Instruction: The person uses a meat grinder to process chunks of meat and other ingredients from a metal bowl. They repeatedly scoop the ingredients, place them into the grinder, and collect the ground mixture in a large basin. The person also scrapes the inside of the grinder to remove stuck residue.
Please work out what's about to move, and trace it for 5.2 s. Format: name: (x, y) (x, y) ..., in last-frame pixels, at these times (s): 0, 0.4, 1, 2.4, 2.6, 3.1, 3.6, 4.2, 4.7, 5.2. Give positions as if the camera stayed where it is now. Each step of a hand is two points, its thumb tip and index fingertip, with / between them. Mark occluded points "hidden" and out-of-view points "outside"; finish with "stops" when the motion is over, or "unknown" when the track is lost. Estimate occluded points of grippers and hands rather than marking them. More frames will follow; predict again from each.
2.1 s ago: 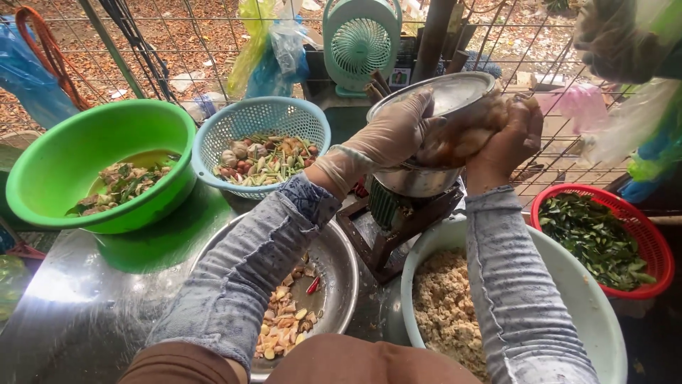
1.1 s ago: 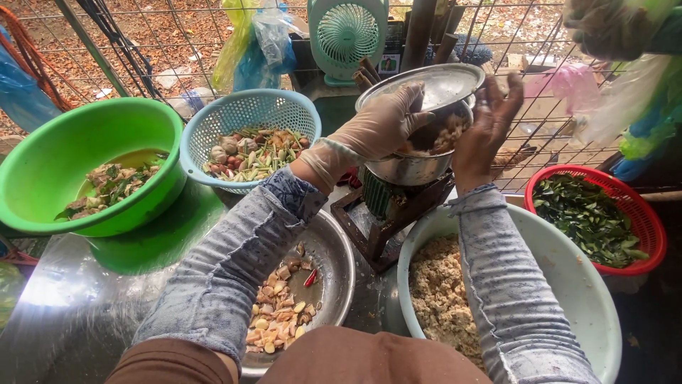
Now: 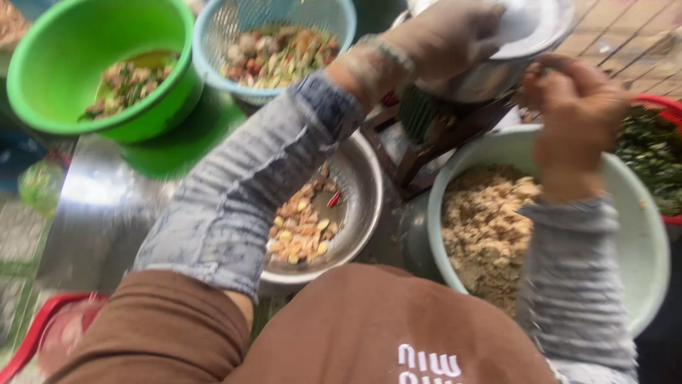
round aluminium lid: (509, 16) (498, 2) (498, 2) (498, 2) (498, 2) outside (514, 5) stops
handful of meat chunks and garlic: (298, 229) (298, 229) (312, 235) (324, 189) (337, 183) (535, 198) (365, 169) (305, 202) stops
left hand: (499, 41)/(496, 32) (340, 109)/(344, 107) (309, 208)/(309, 207) (277, 124)/(273, 115) (340, 62)/(338, 42) (502, 57)/(499, 37) unknown
right hand: (558, 75)/(549, 56) (475, 177)/(473, 179) (310, 203)/(312, 200) (338, 161)/(324, 163) (353, 155)/(334, 161) (563, 173)/(538, 163) (373, 148)/(358, 154) (400, 182)/(394, 175) (402, 192)/(403, 183) (473, 214)/(478, 199)

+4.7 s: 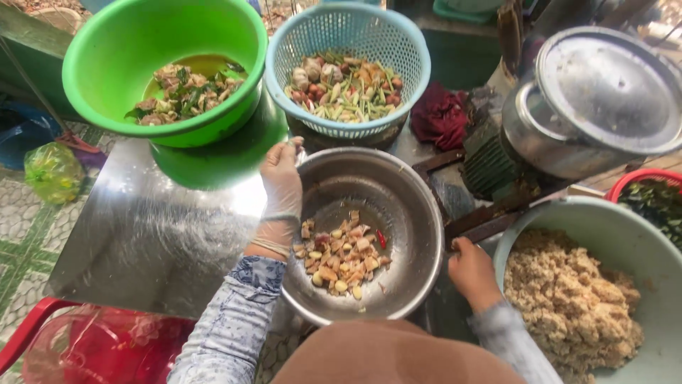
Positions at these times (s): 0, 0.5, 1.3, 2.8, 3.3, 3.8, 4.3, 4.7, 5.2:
round aluminium lid: (612, 89) (612, 89) (612, 89) (387, 134) (390, 211) (396, 204) stops
steel grinder pot with handles: (584, 117) (584, 117) (584, 117) (584, 117) (584, 117) (587, 98) (594, 100) outside outside
large pale blue basin of ground meat: (597, 302) (597, 302) (597, 302) (597, 302) (597, 302) (597, 302) (539, 292) (521, 280) (585, 303)
batch of ground meat paste: hidden hidden hidden (565, 83) (565, 83) (566, 93) (562, 91) (638, 161) (677, 226)
left hand: (292, 141)/(302, 139) (463, 87)/(462, 98) (450, 81)/(447, 89) (188, 259)/(202, 249) (443, 89)/(448, 98) (527, 74)/(498, 90) (518, 86)/(515, 78) (590, 161)/(596, 126) (607, 233)/(630, 205)
right hand: (452, 251)/(452, 241) (538, 291)/(543, 276) (621, 167)/(642, 140) (434, 137)/(429, 132) (431, 209)/(432, 200) (649, 270)/(680, 254) (650, 317)/(645, 325) (631, 315)/(625, 324) outside

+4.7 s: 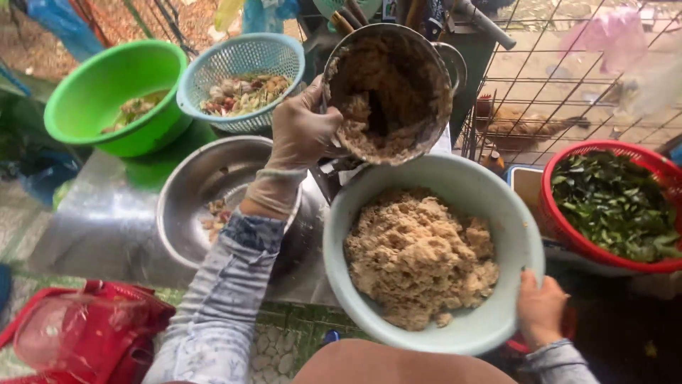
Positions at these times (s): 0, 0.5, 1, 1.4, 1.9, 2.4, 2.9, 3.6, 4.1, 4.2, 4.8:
steel grinder pot with handles: (388, 94) (435, 150) (436, 142) (438, 150) (437, 155) (437, 152) (436, 152) (438, 152) (443, 162) stops
large pale blue basin of ground meat: (433, 253) (448, 257) stops
batch of ground meat paste: (386, 101) (421, 150) (422, 144) (419, 168) (417, 152) (421, 145) (408, 174) (405, 180) (410, 181) (407, 182) (429, 214)
left hand: (334, 107)/(334, 78) (363, 164)/(356, 134) (355, 163)/(355, 136) (359, 163)/(360, 138) (360, 163)/(360, 142) (355, 162)/(359, 145) (356, 160)/(357, 145) (357, 163)/(356, 147) (366, 177)/(367, 159) stops
right hand: (529, 272)/(531, 284) (525, 210)/(533, 192) (373, 134)/(377, 139) (397, 165)/(386, 161) (397, 189)/(389, 187) (385, 196)/(385, 191) (389, 125)/(392, 105) (391, 187)/(385, 180) (413, 140)/(415, 129) (409, 140)/(403, 127) (450, 144)/(441, 137)

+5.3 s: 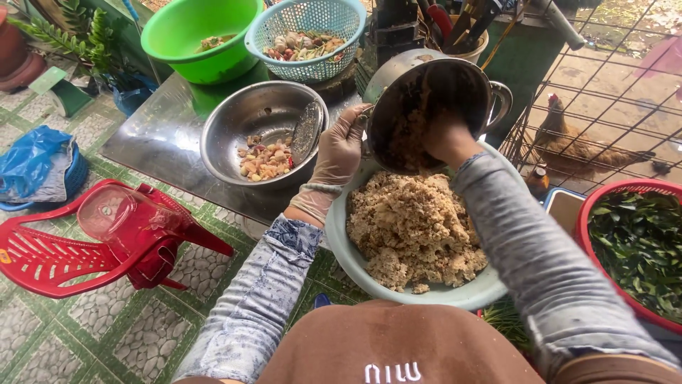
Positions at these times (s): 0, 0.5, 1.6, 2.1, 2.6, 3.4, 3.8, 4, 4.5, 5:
batch of ground meat paste: (410, 139) (400, 137) (393, 146) (396, 143) stops
right hand: (424, 127)/(425, 122) (419, 120)/(413, 103) (392, 94)/(392, 98) (414, 104)/(412, 89) (408, 87)/(408, 77) (436, 140)/(429, 122) (433, 116)/(435, 105) (432, 120)/(436, 115) (434, 100)/(434, 90) (406, 82)/(400, 74)

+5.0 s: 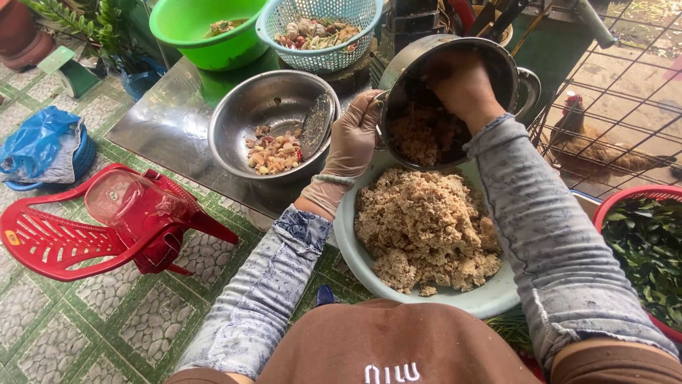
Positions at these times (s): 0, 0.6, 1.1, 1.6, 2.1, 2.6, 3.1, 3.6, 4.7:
batch of ground meat paste: (416, 137) (421, 144) (425, 149) (428, 148) (425, 150) (415, 274) stops
right hand: (429, 74)/(423, 65) (402, 133)/(392, 123) (434, 136)/(421, 122) (451, 123)/(451, 107) (415, 128)/(418, 123) (443, 102)/(436, 81) (395, 129)/(391, 127) (451, 131)/(450, 122) (433, 191)/(429, 180)

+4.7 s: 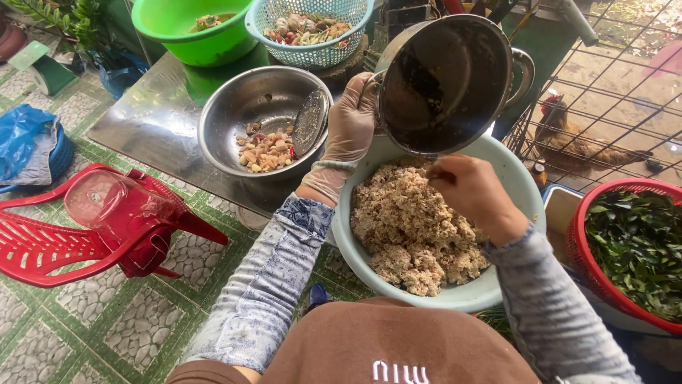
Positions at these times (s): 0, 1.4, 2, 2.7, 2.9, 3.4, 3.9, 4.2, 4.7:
round aluminium lid: (310, 122) (310, 122) (310, 122) (310, 122) (310, 122) (328, 144) (296, 139) (293, 119) hidden
steel grinder pot with handles: (442, 84) (399, 47) (386, 41) stops
left hand: (379, 87)/(380, 77) (336, 2)/(350, 11) (192, 105)/(199, 101) (193, 117)/(191, 114) (202, 97)/(199, 89) (304, 121)/(312, 122) (288, 115)/(295, 114) (289, 93)/(297, 92) (225, 77)/(222, 73)
right hand: (431, 180)/(427, 170) (389, 205)/(403, 188) (434, 209)/(444, 202) (265, 156)/(268, 145) (263, 158)/(270, 144) (290, 148)/(297, 141) (299, 124)/(315, 107) (301, 121)/(303, 116) unknown

